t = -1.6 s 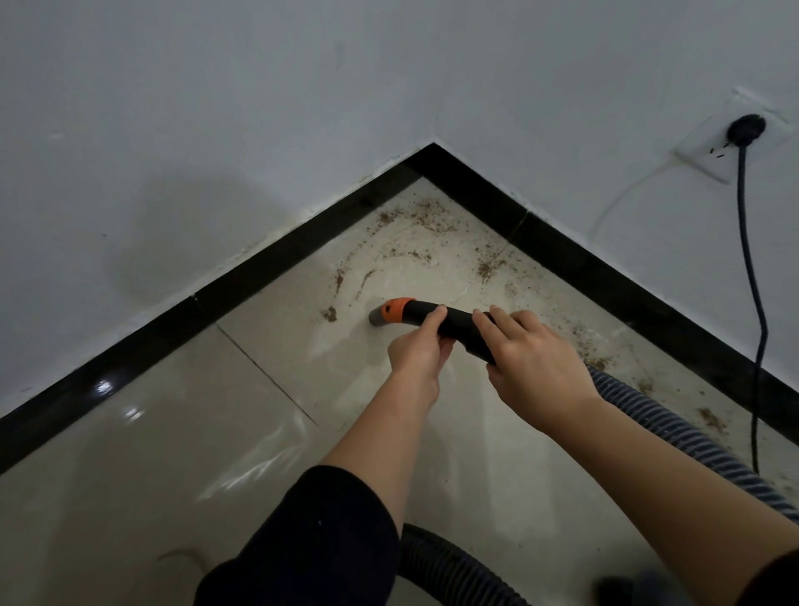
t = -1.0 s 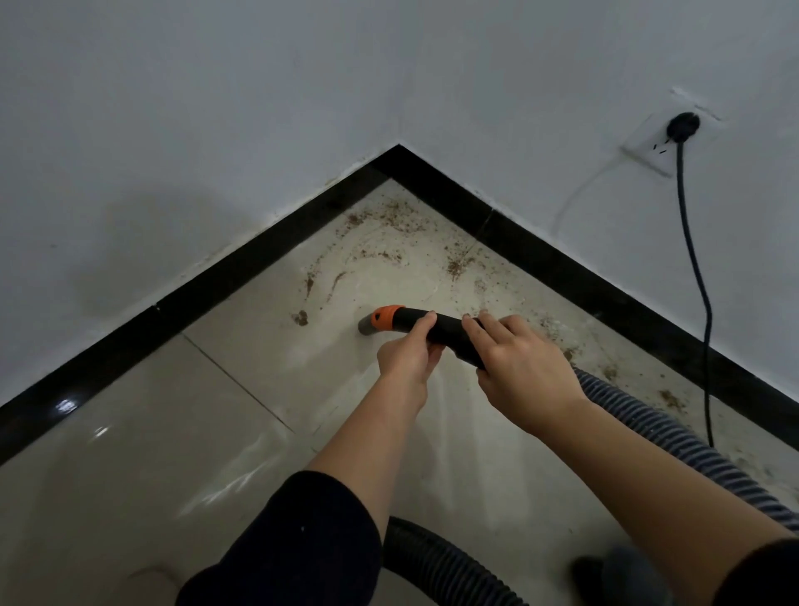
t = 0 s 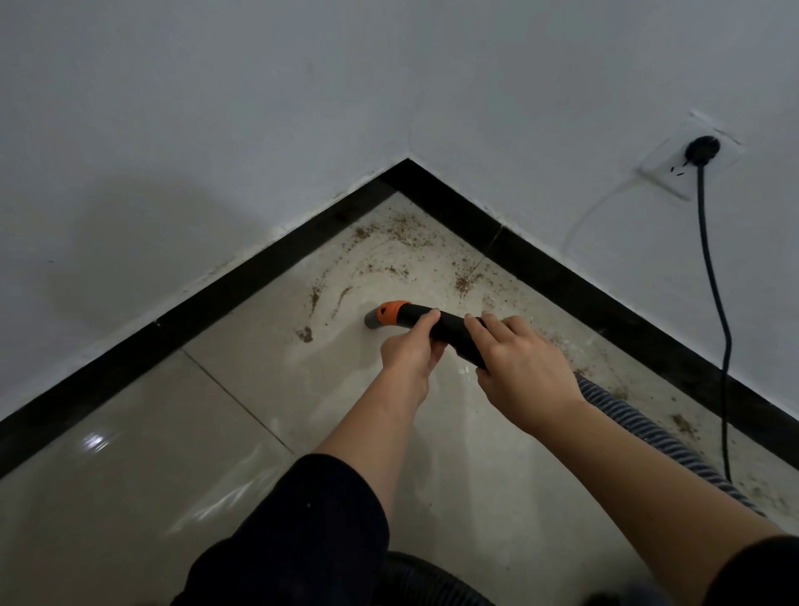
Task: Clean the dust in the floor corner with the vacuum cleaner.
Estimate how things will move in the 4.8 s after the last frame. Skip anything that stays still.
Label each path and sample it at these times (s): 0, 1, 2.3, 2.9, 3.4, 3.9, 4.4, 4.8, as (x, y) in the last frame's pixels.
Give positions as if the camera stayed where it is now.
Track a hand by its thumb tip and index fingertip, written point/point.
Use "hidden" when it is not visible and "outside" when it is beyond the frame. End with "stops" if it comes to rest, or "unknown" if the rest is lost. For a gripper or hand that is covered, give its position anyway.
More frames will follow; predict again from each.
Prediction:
vacuum hose with black and orange nozzle handle: (451, 329) (403, 326) (366, 340) (350, 342) (366, 327) (377, 315) (359, 315) (336, 316)
left hand: (440, 314)/(436, 326) (392, 314)/(392, 325) (353, 326)/(354, 338) (335, 330)/(336, 342) (354, 314)/(353, 326) (366, 301)/(366, 316) (348, 302)/(349, 315) (325, 304)/(326, 317)
right hand: (487, 374)/(477, 321) (443, 362)/(427, 313) (415, 381)/(394, 326) (400, 384)/(377, 332) (415, 367)/(393, 315) (425, 356)/(404, 304) (408, 356)/(388, 304) (386, 354)/(363, 303)

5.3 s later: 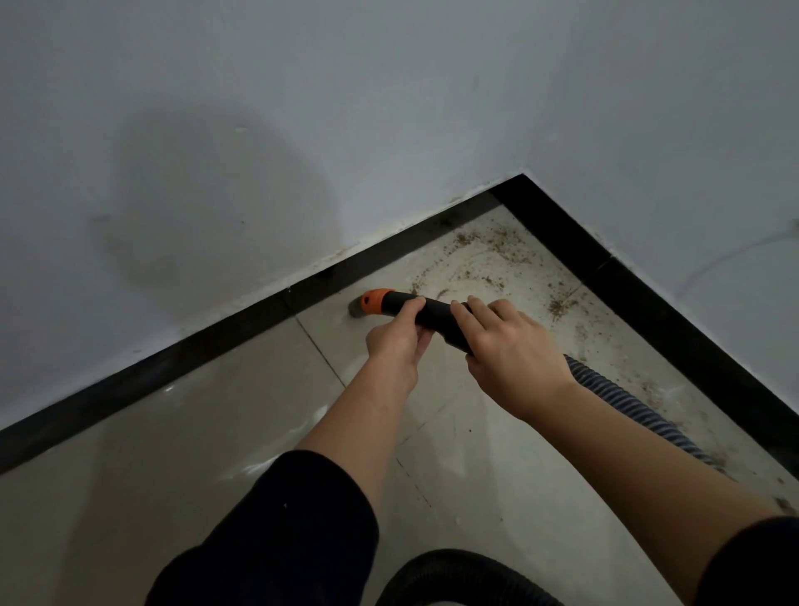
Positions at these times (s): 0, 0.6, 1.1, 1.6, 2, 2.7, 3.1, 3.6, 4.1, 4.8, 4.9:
vacuum hose with black and orange nozzle handle: (436, 316) (418, 309) (427, 304) (441, 298) (441, 292) (474, 289) (493, 294) (507, 305) (529, 320) (555, 331) (556, 332)
left hand: (427, 302)/(419, 315) (409, 295)/(401, 306) (418, 290)/(410, 302) (433, 285)/(424, 298) (434, 279)/(426, 291) (466, 275)/(455, 288) (484, 281)/(474, 292) (498, 291)/(487, 302) (520, 304)/(509, 314) (546, 314)/(534, 324) (548, 315)/(535, 324)
right hand: (483, 359)/(469, 307) (459, 351)/(448, 303) (468, 350)/(457, 299) (479, 343)/(472, 294) (479, 335)/(471, 288) (510, 332)/(503, 284) (526, 334)/(522, 288) (542, 348)/(538, 298) (565, 368)/(561, 315) (590, 373)/(585, 321) (590, 374)/(587, 324)

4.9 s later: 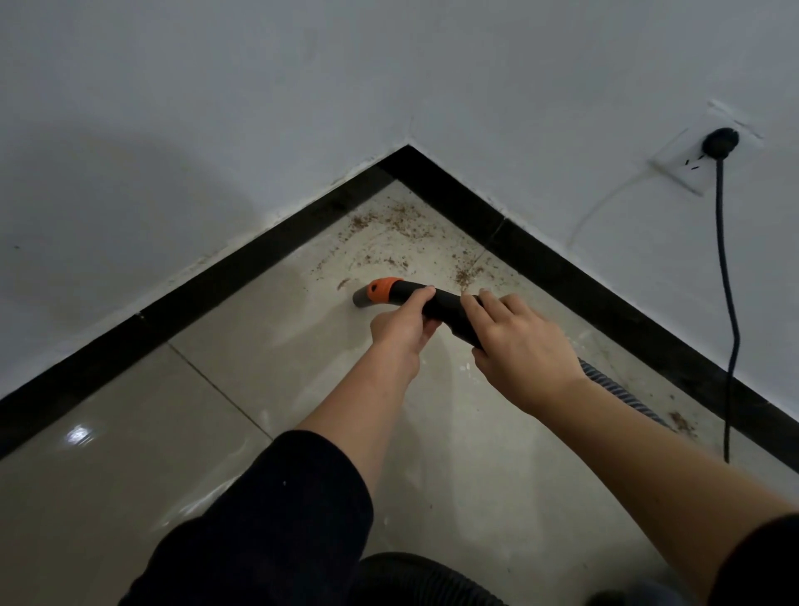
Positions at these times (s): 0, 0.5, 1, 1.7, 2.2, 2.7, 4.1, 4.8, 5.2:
vacuum hose with black and orange nozzle handle: (446, 307) (452, 308) (453, 310) (436, 303) (424, 286) (431, 278) (387, 276) (393, 269) (397, 264)
left hand: (435, 292)/(428, 302) (442, 293)/(436, 304) (444, 296)/(439, 306) (429, 289)/(425, 299) (415, 273)/(412, 285) (425, 264)/(419, 275) (380, 265)/(377, 273) (387, 258)/(383, 266) (390, 252)/(389, 261)
right hand: (481, 346)/(471, 295) (494, 353)/(482, 298) (492, 360)/(484, 302) (451, 340)/(451, 277) (447, 319)/(440, 268) (451, 302)/(443, 252) (408, 305)/(399, 253) (411, 293)/(404, 241) (417, 288)/(410, 239)

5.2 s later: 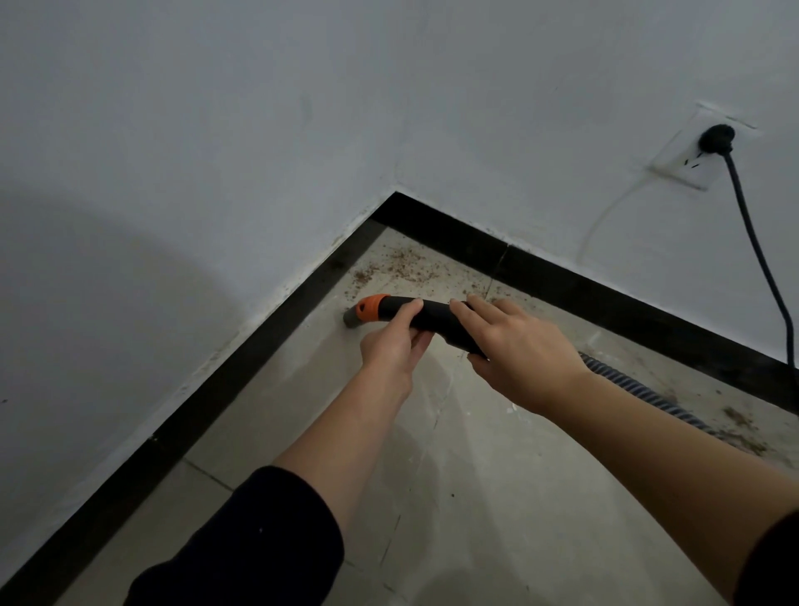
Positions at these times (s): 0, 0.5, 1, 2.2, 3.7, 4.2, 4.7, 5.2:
vacuum hose with black and orange nozzle handle: (436, 317) (419, 306) (395, 313) (450, 317) (562, 350) (590, 360) (551, 354) (482, 347)
left hand: (424, 306)/(420, 314) (409, 294)/(403, 304) (384, 299)/(380, 308) (439, 307)/(434, 315) (549, 337)/(533, 344) (575, 346)/(557, 354) (538, 342)/(522, 348) (469, 336)/(460, 344)
right hand: (469, 341)/(448, 289) (446, 330)/(429, 277) (422, 334)/(403, 281) (477, 345)/(460, 291) (592, 381)/(577, 319) (620, 392)/(605, 328) (582, 388)/(566, 326) (511, 376)/(494, 318)

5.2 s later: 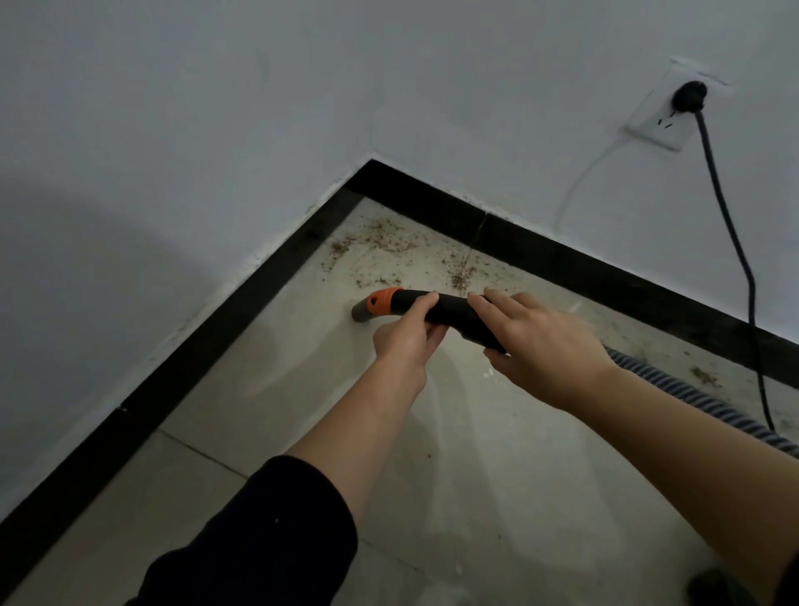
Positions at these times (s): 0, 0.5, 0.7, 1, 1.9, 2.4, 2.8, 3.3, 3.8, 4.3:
vacuum hose with black and orange nozzle handle: (453, 310) (489, 317) (527, 337) (542, 347) (513, 328) (487, 284) (490, 273) (485, 261) (498, 258) (514, 263)
left hand: (441, 300)/(433, 309) (476, 307)/(464, 318) (512, 324)/(500, 337) (525, 334)/(510, 348) (498, 314)/(483, 327) (475, 275)/(468, 287) (480, 263)/(472, 280) (474, 252)/(467, 270) (486, 251)/(477, 265) (501, 255)/(486, 272)
right hand: (480, 337)/(463, 280) (519, 345)/(497, 285) (559, 370)/(534, 301) (579, 382)/(552, 316) (547, 364)/(524, 300) (512, 312)/(500, 256) (519, 298)/(508, 243) (519, 287)/(506, 228) (534, 278)/(520, 221) (560, 283)/(540, 226)

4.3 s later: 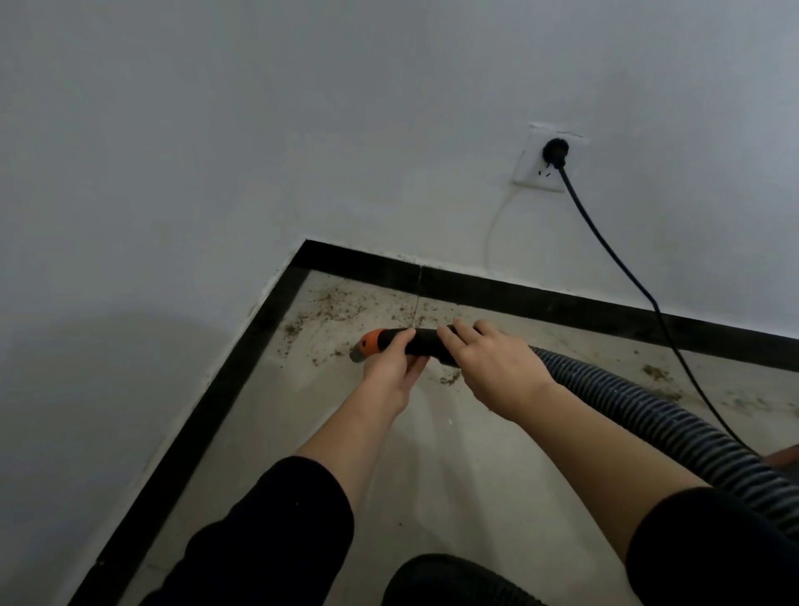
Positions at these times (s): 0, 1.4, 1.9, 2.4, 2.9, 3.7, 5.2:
vacuum hose with black and orange nozzle handle: (427, 342) (408, 344) (394, 348) (383, 352) (372, 355) (379, 349) (393, 350)
left hand: (417, 334)/(413, 345) (398, 337)/(399, 345) (385, 342)/(385, 351) (373, 345)/(373, 355) (360, 347)/(361, 356) (367, 341)/(367, 349) (380, 340)/(382, 348)
right hand: (464, 360)/(436, 312) (449, 382)/(426, 332) (435, 383)/(410, 333) (425, 386)/(399, 338) (412, 388)/(389, 342) (417, 382)/(395, 336) (434, 390)/(416, 344)

